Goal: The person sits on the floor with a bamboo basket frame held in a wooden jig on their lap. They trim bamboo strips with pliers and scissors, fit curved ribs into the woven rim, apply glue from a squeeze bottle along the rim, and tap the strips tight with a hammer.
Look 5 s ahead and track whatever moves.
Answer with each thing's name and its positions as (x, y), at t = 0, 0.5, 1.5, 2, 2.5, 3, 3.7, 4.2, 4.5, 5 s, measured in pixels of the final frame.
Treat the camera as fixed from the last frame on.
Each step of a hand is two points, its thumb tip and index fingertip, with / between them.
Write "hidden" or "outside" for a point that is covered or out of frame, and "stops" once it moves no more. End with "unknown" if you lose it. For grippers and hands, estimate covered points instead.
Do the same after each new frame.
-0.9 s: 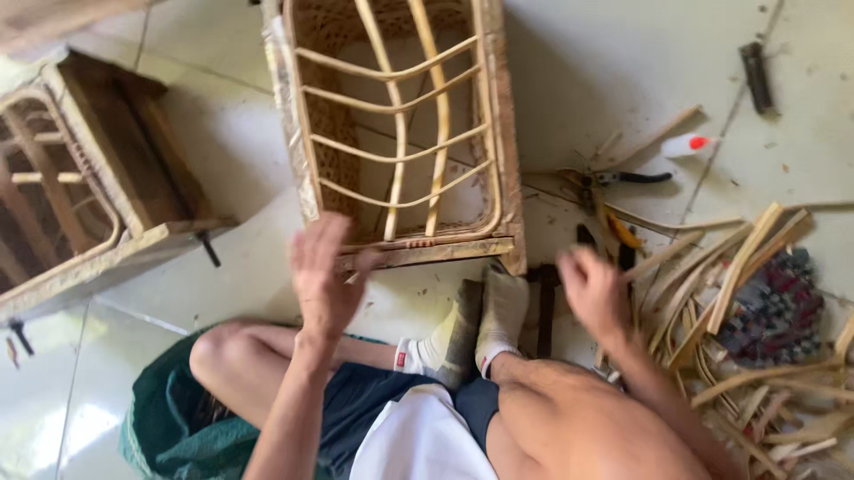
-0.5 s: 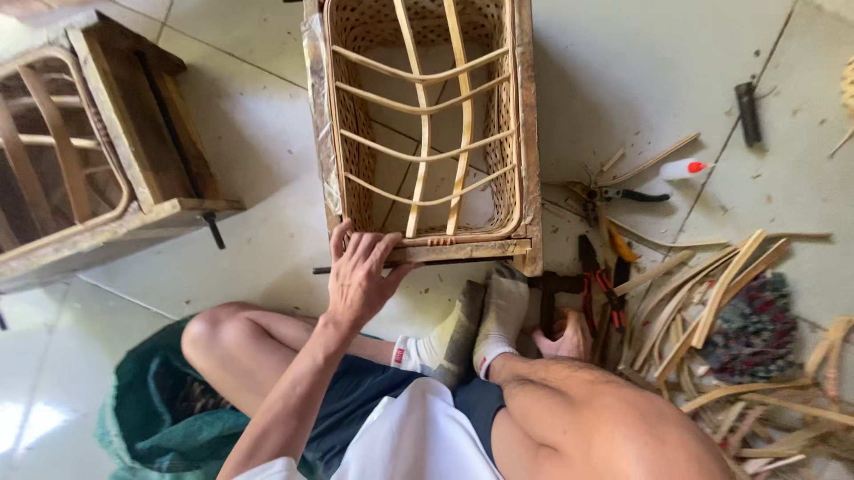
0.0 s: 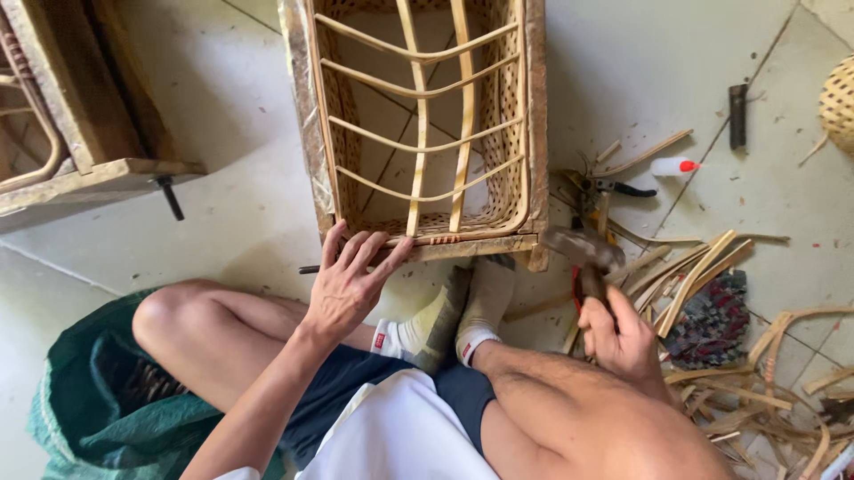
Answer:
hammer with wooden handle: (592, 287) (593, 261) (587, 47) outside outside outside (369, 108) (370, 202) (392, 261) (472, 271)
wooden jig with bamboo basket: (420, 107) (422, 112) (421, 96) (425, 99) (432, 94) (440, 95) (439, 88) (439, 81) (436, 89) (436, 99)
left hand: (378, 271)/(409, 237) (377, 271)/(412, 233) (338, 207)/(321, 176) (336, 196)/(326, 174) (340, 179)/(330, 158) (344, 174)/(331, 150) (323, 232)/(336, 208) (317, 238)/(333, 214) (314, 240)/(334, 214) (320, 237)/(335, 212)
right hand: (587, 307)/(587, 285) (578, 264)/(583, 235) (573, 38)/(561, 40) outside outside outside (363, 113)/(349, 77) (377, 221)/(358, 177) (406, 278)/(385, 237) (479, 287)/(464, 249)

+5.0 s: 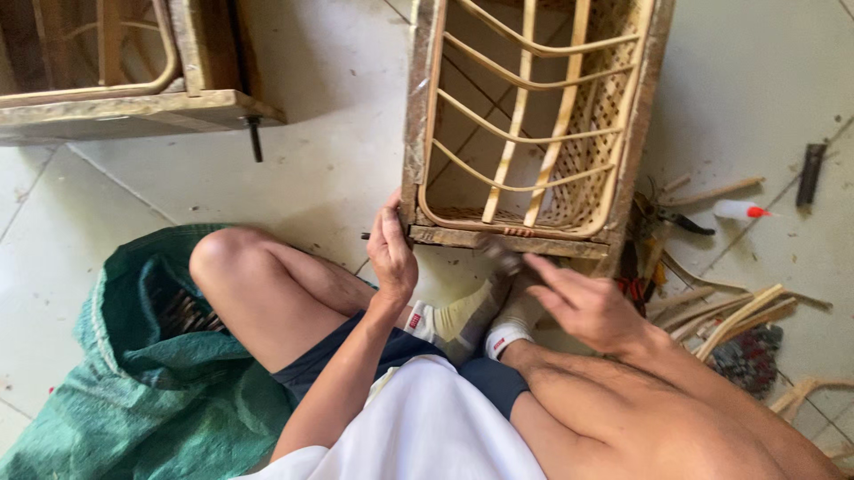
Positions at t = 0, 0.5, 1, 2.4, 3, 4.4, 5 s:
hammer with wooden handle: (536, 277) (557, 272) (564, 281) (697, 89) outside (522, 209) (596, 345)
left hand: (387, 213)/(404, 191) (399, 211)/(402, 190) (423, 211)/(415, 188) (419, 166)/(412, 143) (430, 147)/(420, 118) (403, 210)/(390, 181) (451, 253)/(481, 230)
right hand: (536, 294)/(530, 254) (565, 291)/(567, 254) (562, 300)/(566, 264) (688, 74)/(672, 95) outside (526, 236)/(527, 206) (558, 414)/(559, 389)

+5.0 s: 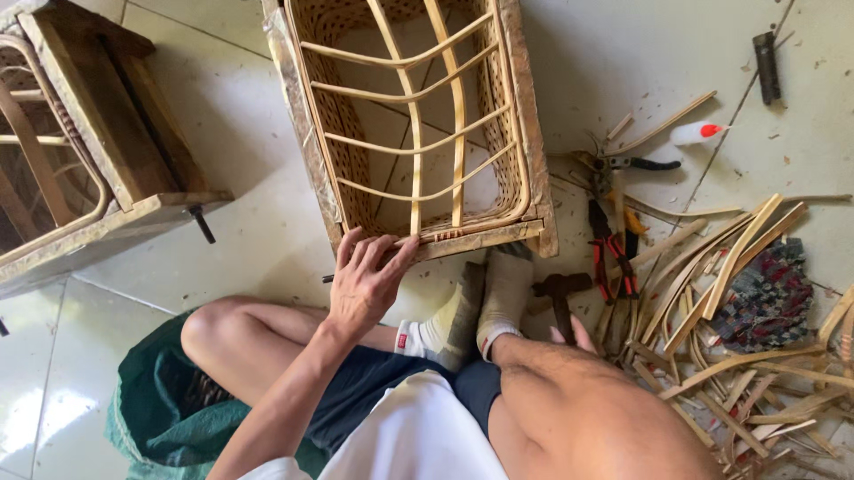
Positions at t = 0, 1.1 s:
left hand: (401, 266)/(415, 236) (420, 280)/(410, 247)
right hand: (539, 395)/(535, 369) (615, 215)/(623, 204)

